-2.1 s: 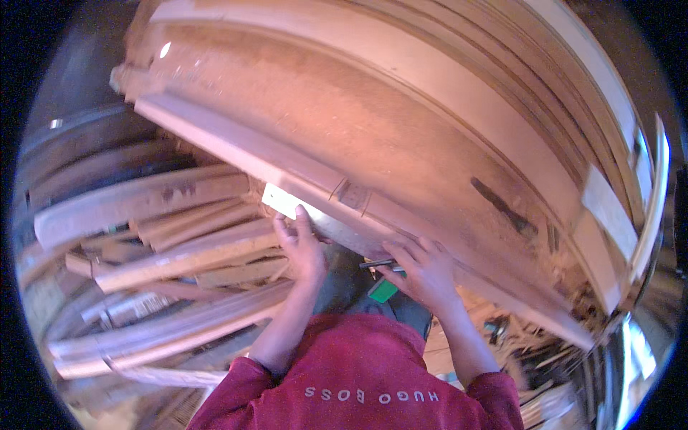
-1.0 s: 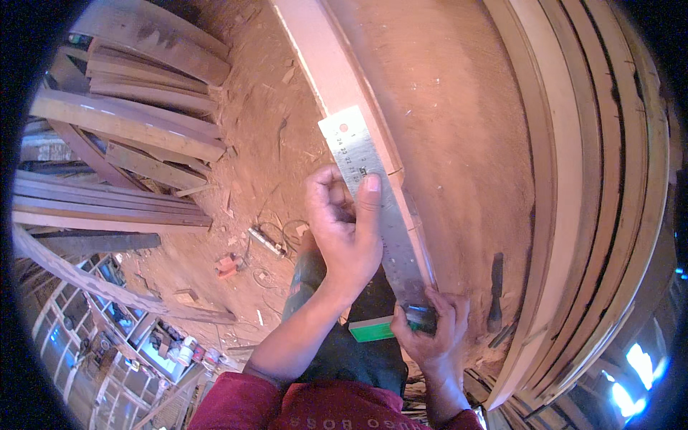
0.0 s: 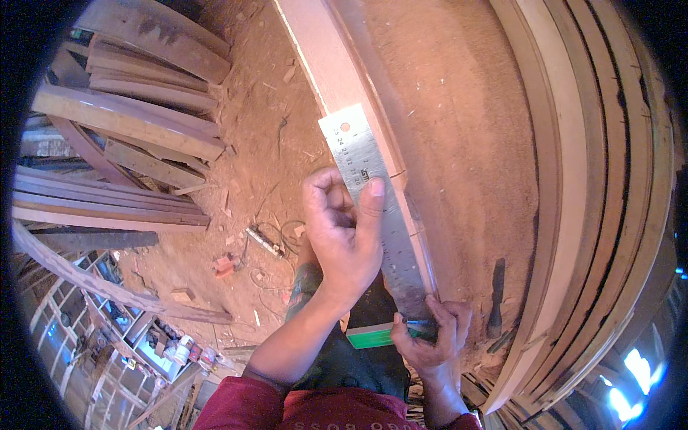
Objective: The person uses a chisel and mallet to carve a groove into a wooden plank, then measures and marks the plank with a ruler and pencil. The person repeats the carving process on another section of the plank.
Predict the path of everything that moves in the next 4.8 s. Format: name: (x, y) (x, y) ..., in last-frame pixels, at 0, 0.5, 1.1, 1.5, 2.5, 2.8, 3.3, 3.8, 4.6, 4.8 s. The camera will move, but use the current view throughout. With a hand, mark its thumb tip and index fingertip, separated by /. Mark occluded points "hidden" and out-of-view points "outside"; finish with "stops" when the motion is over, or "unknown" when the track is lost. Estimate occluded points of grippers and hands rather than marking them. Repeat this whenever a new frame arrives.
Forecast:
dark marking pen: (419, 321) (416, 321) (419, 320) (419, 320) (418, 320) (419, 320) (505, 340) (457, 250) (457, 273) (452, 257)
right hand: (403, 319)/(431, 300) (403, 319)/(430, 300) (404, 318)/(432, 299) (405, 317)/(432, 299) (404, 317)/(431, 298) (404, 317)/(433, 298) (486, 327)/(481, 317) (429, 231)/(439, 218) (433, 242)/(437, 237) (431, 239)/(437, 232)

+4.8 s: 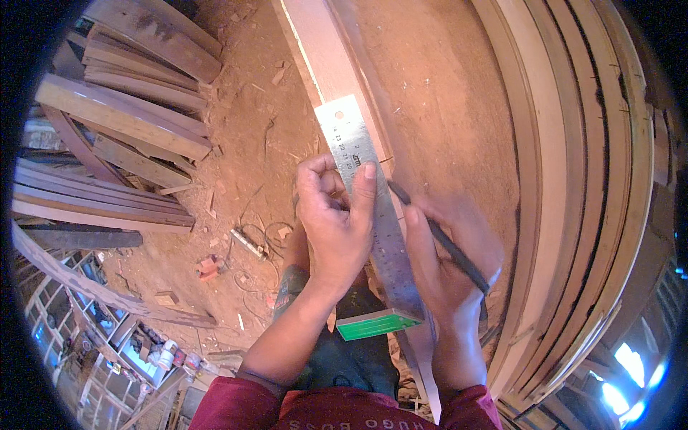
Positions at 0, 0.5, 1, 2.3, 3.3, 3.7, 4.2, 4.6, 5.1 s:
steel try square with green handle: (383, 219) (385, 220) (331, 255) (483, 379) (377, 408) (456, 363) (430, 337) (431, 347) (427, 338)
dark marking pen: (439, 236) (478, 293) (470, 285) (456, 408) (361, 410) (443, 369) (426, 340) (424, 354) (426, 344)
long notched wooden plank: (385, 197) (385, 197) (385, 197) (385, 214) (423, 310) (432, 304) (412, 319) (407, 323) (401, 322)
left hand: (366, 169)/(342, 163) (367, 170)/(343, 161) (298, 205)/(286, 197) (315, 157)/(388, 98) (391, 262)/(430, 263) (409, 260)/(449, 246) (388, 260)/(430, 251) (363, 264)/(405, 261) (356, 273)/(394, 260)
right hand: (418, 221)/(423, 213) (460, 270)/(463, 268) (463, 280)/(466, 259) (445, 405)/(445, 401) (363, 406)/(361, 406) (436, 375)/(441, 373) (423, 348)/(428, 342) (423, 364)/(429, 358) (407, 359)/(422, 354)

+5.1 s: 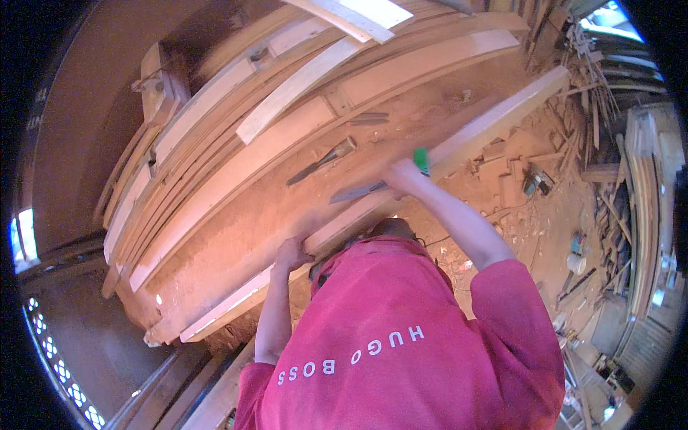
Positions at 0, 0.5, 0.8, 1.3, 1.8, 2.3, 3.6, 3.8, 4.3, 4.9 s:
steel try square with green handle: (371, 188) (374, 180) (409, 157) (438, 191) (427, 189) (397, 143) (321, 199) (290, 248) (202, 325) (202, 253)
dark marking pen: (380, 185) (383, 178) (425, 173) (434, 196) (423, 197) (400, 168) (354, 211) (317, 251) (293, 228) (284, 240)
long notched wooden plank: (357, 215) (359, 207) (363, 200) (379, 189) (377, 189) (370, 180) (273, 257) stops
left hand: (312, 260)/(309, 237) (309, 250)/(302, 222) (321, 242)/(300, 208) (337, 227)/(328, 196) (323, 250)/(328, 209) (325, 231)/(321, 202) (340, 234)/(331, 218) (300, 265)/(301, 255) (200, 327)/(199, 321) (201, 252)/(203, 250)
right hand: (399, 196)/(394, 182) (399, 191)/(397, 177) (421, 178)/(428, 169) (434, 174)/(431, 181) (414, 175)/(413, 182) (389, 171)/(395, 165) (347, 222)/(341, 193) (315, 262)/(304, 236) (293, 238)/(292, 231) (291, 248)/(291, 236)

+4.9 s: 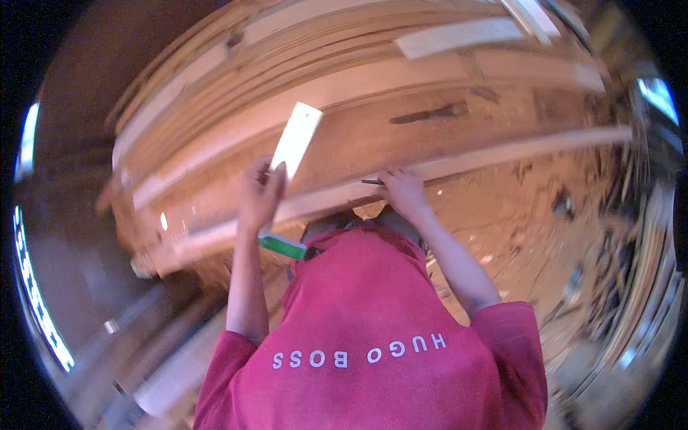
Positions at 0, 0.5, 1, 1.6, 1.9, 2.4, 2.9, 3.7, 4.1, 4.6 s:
steel try square with green handle: (279, 172) (338, 184) (338, 192) (336, 197) stops
dark marking pen: (374, 182) (375, 222) (298, 245) (294, 250) (292, 251) (293, 251) (357, 207) (338, 229) stops
left hand: (281, 170)/(281, 169) (346, 179)/(355, 171) (356, 186)/(361, 176) (355, 191)/(368, 174) (356, 192)/(370, 176) (356, 193)/(369, 177) (347, 191)/(360, 175) (357, 193)/(369, 178) stops
right hand: (379, 192)/(383, 180) (364, 210)/(372, 213) (290, 237)/(297, 232) (290, 244)/(295, 236) (288, 243)/(295, 236) (285, 247)/(294, 237) (366, 217)/(374, 200) (328, 213)/(334, 215) (319, 211)/(331, 213) (320, 211)/(332, 213)

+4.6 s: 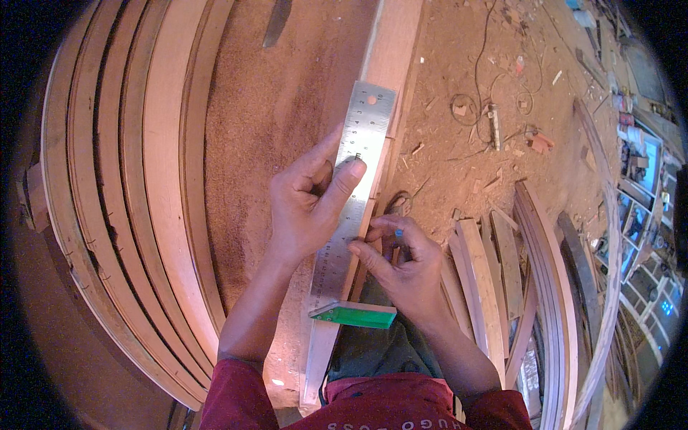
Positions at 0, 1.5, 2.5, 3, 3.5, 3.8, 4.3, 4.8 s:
dark marking pen: (399, 242) (408, 240) (407, 240) (408, 239) (472, 223) (474, 220) (472, 218) (450, 208)
right hand: (354, 251)/(371, 227) (357, 249)/(371, 227) (357, 250)/(371, 227) (357, 250)/(372, 228) (435, 204)/(430, 205) (444, 198)/(434, 198) (443, 198)/(431, 199) (443, 196)/(434, 186)

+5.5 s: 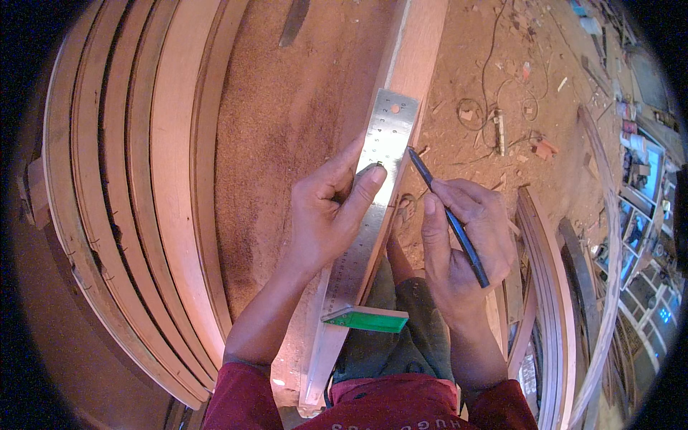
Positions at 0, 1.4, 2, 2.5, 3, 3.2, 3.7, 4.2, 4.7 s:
steel try square with green handle: (370, 213) (371, 214) (371, 214) (371, 217) (242, 300) (206, 317) (183, 248) (217, 251) (199, 272)
dark marking pen: (449, 217) (430, 268) (443, 254) (436, 285) (423, 120) (492, 126) (583, 153) outside outside
left hand: (379, 174)/(369, 133) (380, 173)/(366, 132) (377, 173)/(364, 132) (377, 173)/(367, 136) (216, 260)/(204, 231) (168, 287)/(157, 264) (158, 294)/(167, 284) (222, 301)/(227, 286) (299, 291)/(293, 288)
right hand: (430, 201)/(440, 187) (413, 248)/(423, 235) (423, 238)/(428, 227) (430, 272)/(437, 256) (410, 133)/(423, 143) (480, 134)/(484, 136) (574, 158)/(574, 135) outside outside

